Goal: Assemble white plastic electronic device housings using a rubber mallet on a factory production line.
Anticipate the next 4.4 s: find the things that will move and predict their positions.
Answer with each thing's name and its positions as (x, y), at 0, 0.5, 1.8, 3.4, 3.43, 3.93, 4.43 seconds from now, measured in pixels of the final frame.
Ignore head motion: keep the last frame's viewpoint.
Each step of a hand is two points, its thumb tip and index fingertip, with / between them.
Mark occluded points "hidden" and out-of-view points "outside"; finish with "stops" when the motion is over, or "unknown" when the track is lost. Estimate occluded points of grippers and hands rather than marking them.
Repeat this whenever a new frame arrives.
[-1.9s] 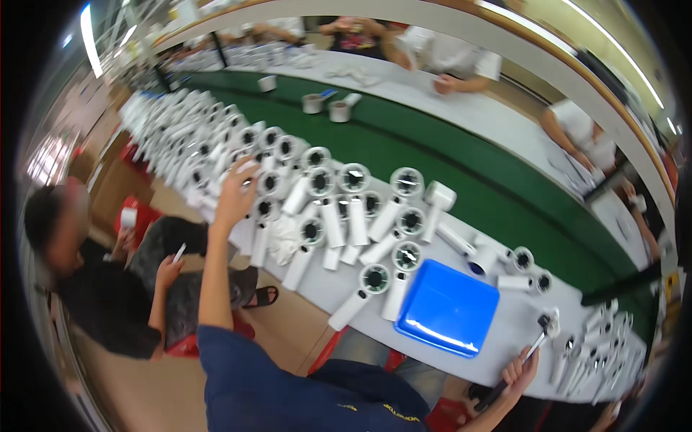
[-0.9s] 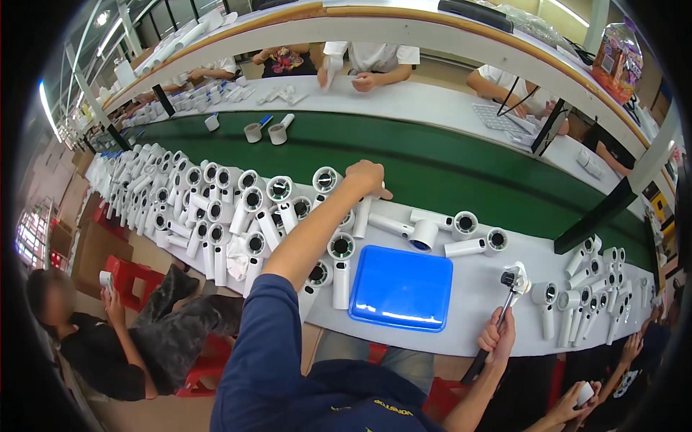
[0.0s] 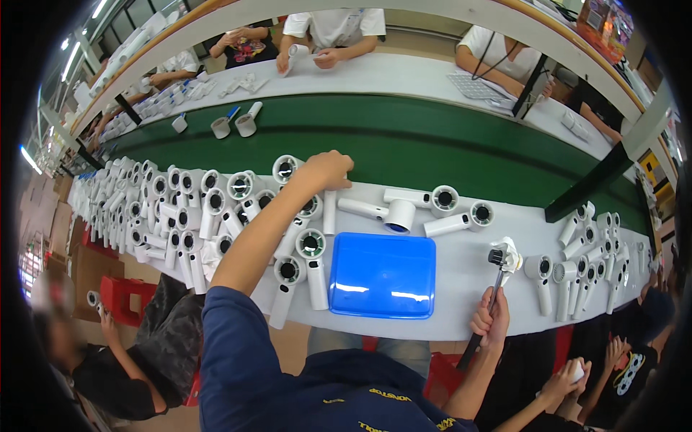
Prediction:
rubber mallet with cloth-wrapped head: (495, 289) (493, 290) (489, 352) (495, 281) (496, 281) (500, 309) (519, 318)
white handheld fan housing: (542, 282) (542, 282) (545, 285) (435, 312) (436, 311) (439, 285) (441, 288)
left hand: (351, 186)/(349, 169) (450, 219)/(468, 199) (546, 299)/(555, 287) (413, 328)/(428, 312) (418, 325)/(429, 307) (429, 296)/(434, 277) (431, 298)/(439, 281)
right hand: (505, 288)/(490, 304) (499, 290)/(483, 307) (494, 361)/(472, 378) (505, 277)/(490, 290) (504, 277)/(489, 291) (502, 316)/(483, 326) (509, 326)/(500, 344)

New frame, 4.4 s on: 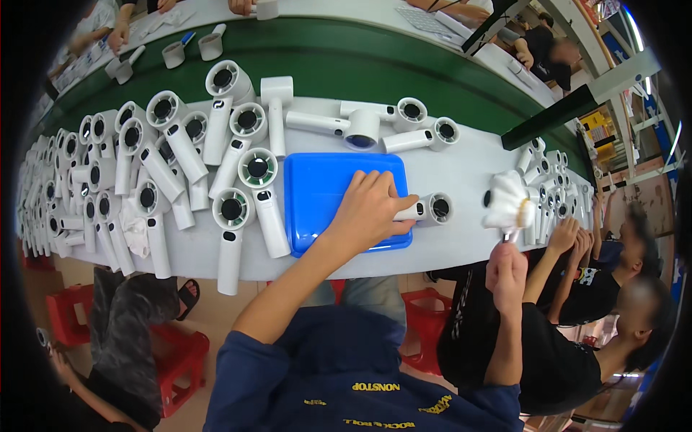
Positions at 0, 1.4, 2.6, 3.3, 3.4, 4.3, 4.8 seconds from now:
rubber mallet with cloth-wrapped head: (508, 235) (510, 222) (473, 224) (497, 238) (506, 239) (462, 200) (467, 203)
white handheld fan housing: (418, 210) (422, 208) (428, 208) (430, 240) (430, 237) (364, 220) (371, 216)
left hand: (409, 222)/(418, 201) (410, 223)/(419, 199) (414, 222)/(423, 199) (410, 257)/(433, 227) (412, 253)/(434, 225) (368, 239)/(372, 217) (377, 225)/(379, 219)
right hand: (501, 245)/(492, 266) (510, 229)/(498, 234) (475, 233)/(473, 252) (492, 256)/(466, 232) (498, 260)/(471, 232) (456, 207)/(447, 204) (461, 206)/(451, 194)

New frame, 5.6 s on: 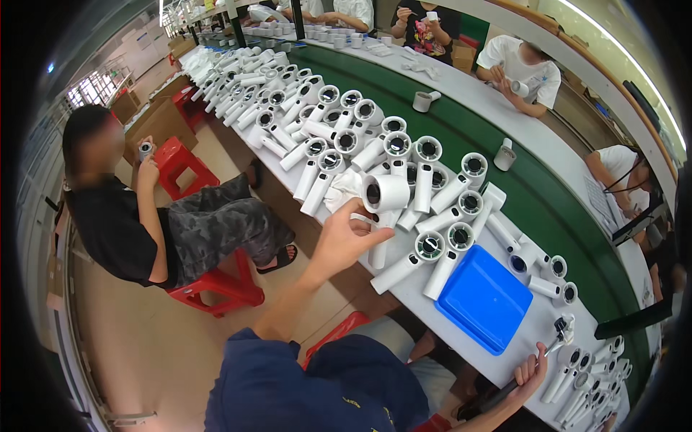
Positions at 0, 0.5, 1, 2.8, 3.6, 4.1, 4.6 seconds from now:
rubber mallet with cloth-wrapped head: (544, 354) (544, 350) hidden (542, 349) (482, 411) (459, 429) (493, 415)
white handheld fan housing: (382, 213) (402, 212) (412, 211) (427, 221) stops
white handheld fan housing: (561, 372) (561, 372) (561, 372) (561, 372) (561, 372) (562, 363) (524, 336)
left hand: (392, 235)/(379, 210) (407, 237)/(396, 209) (405, 238)/(402, 212) (391, 266)/(393, 248) (484, 312)/(507, 305) (554, 386)/(560, 372) (517, 343)/(526, 332)

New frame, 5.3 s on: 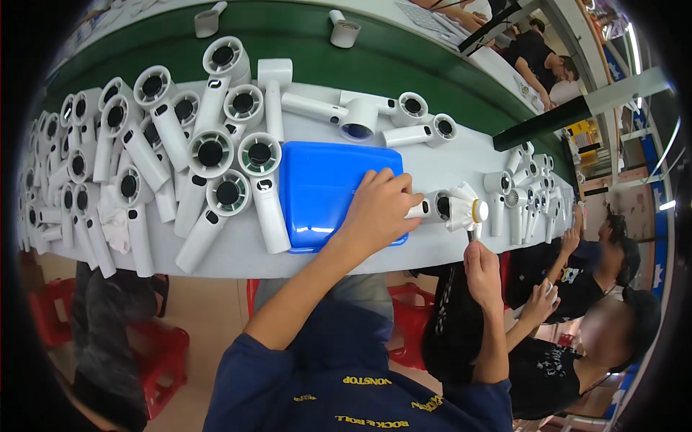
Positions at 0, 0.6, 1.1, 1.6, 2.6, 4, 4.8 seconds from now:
rubber mallet with cloth-wrapped head: (472, 232) (493, 225) (514, 208) (472, 213) (467, 222) (472, 222) (459, 203)
white handheld fan housing: (424, 207) (421, 206) (425, 206) (422, 204) (425, 204) (379, 282) (81, 232)
left hand: (418, 219)/(423, 201) (415, 220)/(420, 201) (417, 219)/(423, 199) (415, 217)/(421, 196) (418, 217)/(424, 196) (380, 301)/(387, 265) (97, 231)/(83, 225)
right hand: (474, 241)/(470, 264) (495, 235)/(487, 260) (511, 220)/(497, 244) (478, 222)/(479, 248) (466, 232)/(468, 248) (467, 226)/(447, 218) (461, 204)/(453, 206)

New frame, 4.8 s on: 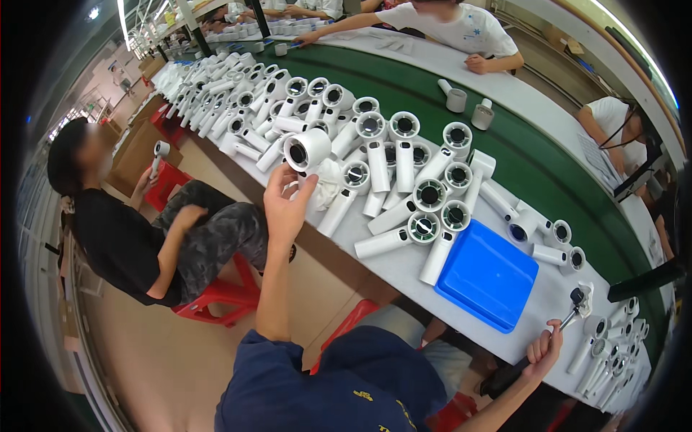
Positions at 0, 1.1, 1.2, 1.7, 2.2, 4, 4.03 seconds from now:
rubber mallet with cloth-wrapped head: (560, 326) (559, 325) (561, 323) (562, 323) (506, 420) (592, 352) (588, 348)
white handheld fan housing: (298, 167) (499, 210) (495, 205) (490, 205) stops
white handheld fan housing: (588, 341) (588, 341) (588, 341) (588, 341) (589, 335) (537, 310) (538, 310)
left hand: (315, 177)/(303, 165) (490, 213)/(510, 204) (485, 206)/(504, 198) (480, 207)/(500, 198) (580, 364)/(589, 351) (526, 316)/(540, 303) (526, 316)/(540, 303)
right hand: (561, 328)/(555, 327) (560, 325)/(552, 326) (561, 325)/(553, 325) (555, 328)/(548, 327) (503, 426)/(487, 424) (588, 358)/(565, 375) (578, 356)/(560, 372)

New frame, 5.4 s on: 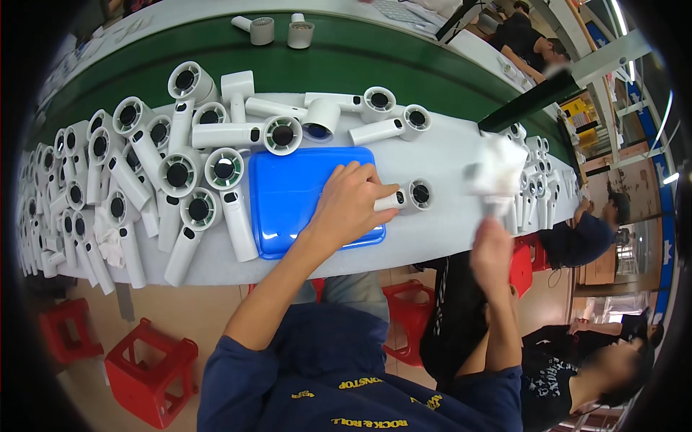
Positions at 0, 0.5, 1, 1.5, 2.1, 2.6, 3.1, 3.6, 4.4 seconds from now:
rubber mallet with cloth-wrapped head: (495, 208) (452, 214) (494, 249) (465, 242) (457, 208) (458, 272) (447, 309) (432, 268) (448, 226)
white handheld fan housing: (400, 199) (397, 197) (418, 238) (408, 247) (383, 138) (397, 151) stops
white handheld fan housing: hidden (491, 195) (491, 195) (491, 195) (491, 195) (491, 195) (473, 195) (393, 210) (397, 202)
left hand: (392, 213)/(398, 189) (390, 209)/(397, 185) (413, 258)/(428, 223) (394, 260)/(416, 235) (382, 153)/(388, 129) (459, 188)/(471, 177) (469, 211)/(472, 201) (394, 232)/(395, 199) (388, 214)/(393, 193)
right hand: (483, 220)/(478, 243) (458, 223)/(450, 243) (478, 259)/(468, 226) (434, 257)/(442, 230) (461, 208)/(445, 212) (449, 283)/(440, 283) (440, 321)/(432, 321) (424, 282)/(415, 283) (452, 234)/(450, 251)

